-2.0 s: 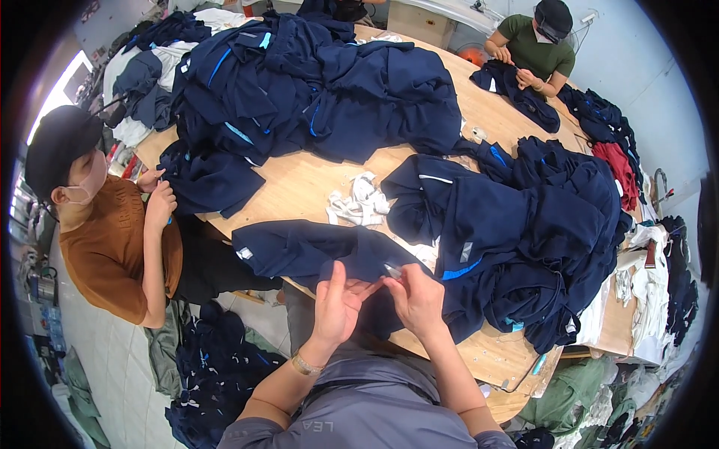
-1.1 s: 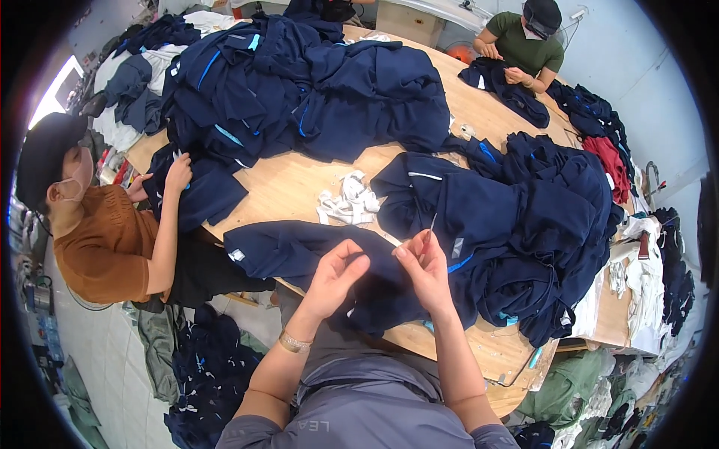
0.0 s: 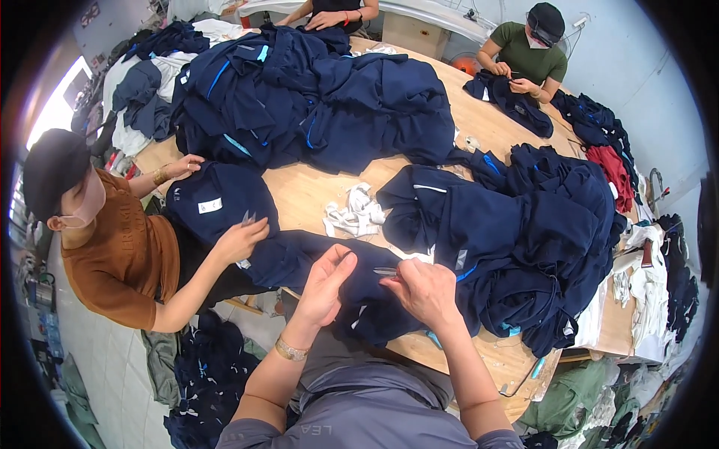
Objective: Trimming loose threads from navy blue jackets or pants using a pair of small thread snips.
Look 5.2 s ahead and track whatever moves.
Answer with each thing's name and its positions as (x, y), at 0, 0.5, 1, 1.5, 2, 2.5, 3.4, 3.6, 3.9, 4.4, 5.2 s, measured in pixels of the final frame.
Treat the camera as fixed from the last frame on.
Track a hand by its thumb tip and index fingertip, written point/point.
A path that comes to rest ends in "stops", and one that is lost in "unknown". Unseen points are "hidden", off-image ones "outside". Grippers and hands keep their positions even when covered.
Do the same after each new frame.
red-handled thread snips: (393, 273) (395, 275) (390, 275) (394, 272) (395, 272) (428, 258) (413, 255) (428, 258) (491, 278) (500, 304) (433, 279)
left hand: (348, 256)/(353, 259) (354, 258)/(354, 259) (360, 263)/(359, 263) (358, 264)/(357, 261) (361, 264)/(358, 261) (307, 241)/(296, 230) (311, 274)/(307, 269) (311, 279)/(308, 266) outside (416, 403)/(420, 378) (387, 271)/(387, 257)
right hand: (384, 283)/(406, 279) (384, 283)/(407, 279) (380, 288)/(406, 279) (385, 285)/(404, 277) (385, 285)/(406, 275) (408, 264)/(419, 264) (395, 272)/(403, 259) (405, 275)/(416, 265) (467, 284)/(482, 283) (476, 307)/(488, 307) (412, 280)/(423, 280)

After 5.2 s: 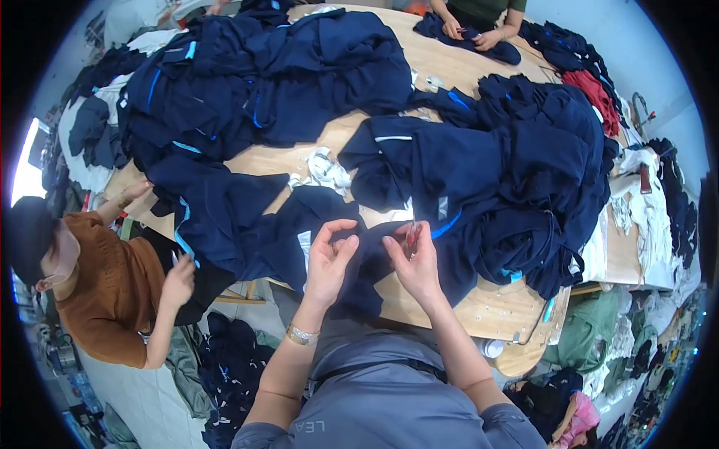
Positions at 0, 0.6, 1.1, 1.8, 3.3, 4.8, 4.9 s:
navy blue shorts with white stripe: (343, 249) (331, 240) (328, 239) (339, 247) (336, 212) (347, 233) (348, 230)
red-handled thread snips: (412, 236) (395, 259) (392, 260) (426, 235) (477, 233) hidden (389, 264)
left hand: (357, 239)/(355, 224) (365, 246)/(356, 219) (369, 252)/(355, 219) (328, 237)/(316, 211) (198, 237)/(211, 243) (338, 277)/(341, 286) (349, 288)/(358, 302)
right hand: (389, 241)/(402, 239) (387, 267)/(405, 268) (384, 268)/(403, 267) (389, 249)/(411, 244) (446, 238)/(473, 233) (395, 267)/(409, 266) (382, 276)/(391, 265)

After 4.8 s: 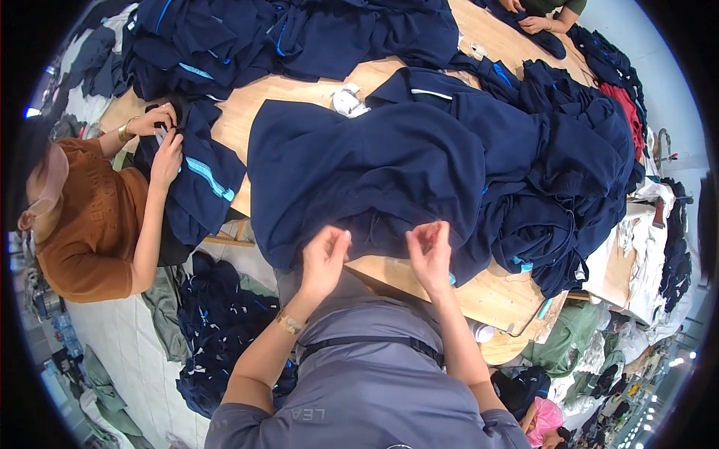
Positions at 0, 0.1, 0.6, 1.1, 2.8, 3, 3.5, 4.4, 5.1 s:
red-handled thread snips: hidden (403, 227) (403, 237) (393, 184) (435, 217) (401, 238) (449, 213) (391, 237) (418, 216)
left hand: (347, 233)/(348, 243) (356, 246)/(363, 263) (330, 261)/(337, 266) (307, 260)/(305, 262) (351, 223)/(364, 228) (363, 231)/(376, 234) (355, 223)/(362, 238) (354, 220)/(372, 228) (354, 219)/(374, 223)
right hand: (410, 232)/(425, 234) (394, 239)/(406, 229) (395, 243)/(405, 229) (379, 205)/(393, 186) (392, 229)/(416, 228) (383, 233)/(399, 232) (406, 229)/(424, 229) (383, 245)/(406, 248) (398, 225)/(415, 226)

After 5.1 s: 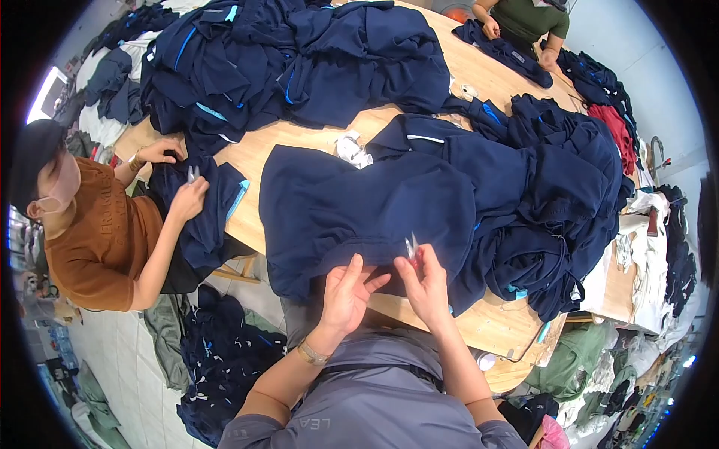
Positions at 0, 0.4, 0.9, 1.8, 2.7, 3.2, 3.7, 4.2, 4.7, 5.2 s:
red-handled thread snips: (413, 251) (398, 255) (409, 220) (423, 255) (403, 220) (397, 236) (421, 247) (392, 243) stops
left hand: (356, 255)/(374, 259) (335, 243)/(367, 246) (365, 256)/(360, 232) (354, 239)/(362, 238) (349, 232)/(354, 232) (354, 231)/(360, 236) (354, 230)/(361, 234) (351, 230)/(358, 232) (356, 231)/(365, 238) (360, 235)/(368, 245)
right hand: (396, 260)/(411, 260) (381, 256)/(388, 234) (392, 223)/(401, 240) (394, 260)/(395, 261) (391, 231)/(392, 234) (383, 245)/(394, 236) (393, 244)/(398, 239) (381, 253)/(405, 250) stops

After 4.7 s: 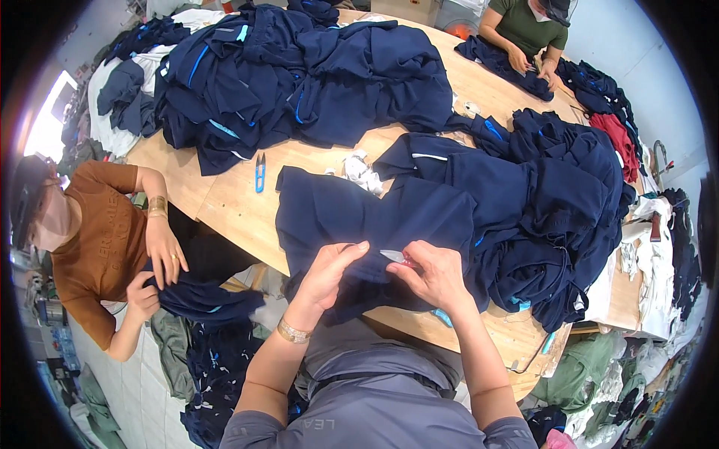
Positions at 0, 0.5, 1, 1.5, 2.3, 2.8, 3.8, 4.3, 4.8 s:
red-handled thread snips: (401, 258) (398, 260) (404, 242) (412, 269) (389, 291) (469, 275) (477, 238) (473, 230) (501, 255)
left hand: (363, 247)/(371, 253) (367, 250)/(374, 260) (357, 231)/(364, 235) (311, 277)/(298, 301) (304, 270)/(326, 259) (309, 278)/(318, 269) (425, 273)/(425, 243) (393, 204)/(398, 205) (330, 267)/(312, 255)
right hand: (388, 270)/(411, 263) (386, 272)/(411, 263) (398, 251)/(416, 251) (390, 280)/(408, 276) (375, 306)/(389, 298) (458, 276)/(467, 274) (455, 251)/(464, 251) (456, 238)/(460, 234) (474, 262)/(489, 266)

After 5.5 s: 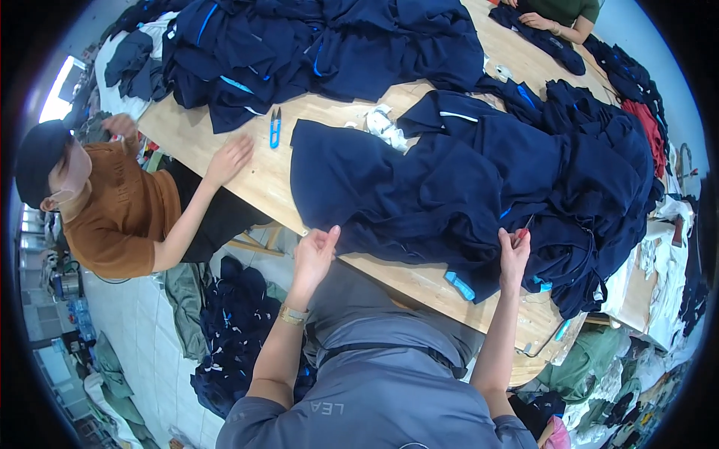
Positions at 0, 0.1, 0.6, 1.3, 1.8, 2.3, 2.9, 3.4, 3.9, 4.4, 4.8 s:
red-handled thread snips: (526, 229) (526, 229) (497, 224) (411, 247) (413, 243) (411, 246) (480, 226) (506, 235) (416, 244) (396, 247) (396, 250)
left hand: (336, 229)/(328, 240) (338, 234)/(336, 251) (364, 231)/(361, 232) (375, 232)/(383, 232) (380, 234)/(392, 237) (382, 238)/(393, 241) (355, 224)/(375, 237) (342, 229)/(359, 238) (369, 241)/(370, 245) (362, 237)/(375, 240) (362, 237)/(376, 238)
right hand: (502, 228)/(511, 237) (502, 228)/(511, 235) (478, 224)/(494, 226) (404, 254)/(425, 257) (405, 252)/(427, 255) (404, 254)/(425, 257) (457, 230)/(472, 234) (482, 239)/(504, 241) (406, 255)/(425, 253) (388, 255)/(412, 258) (387, 262)/(408, 261)

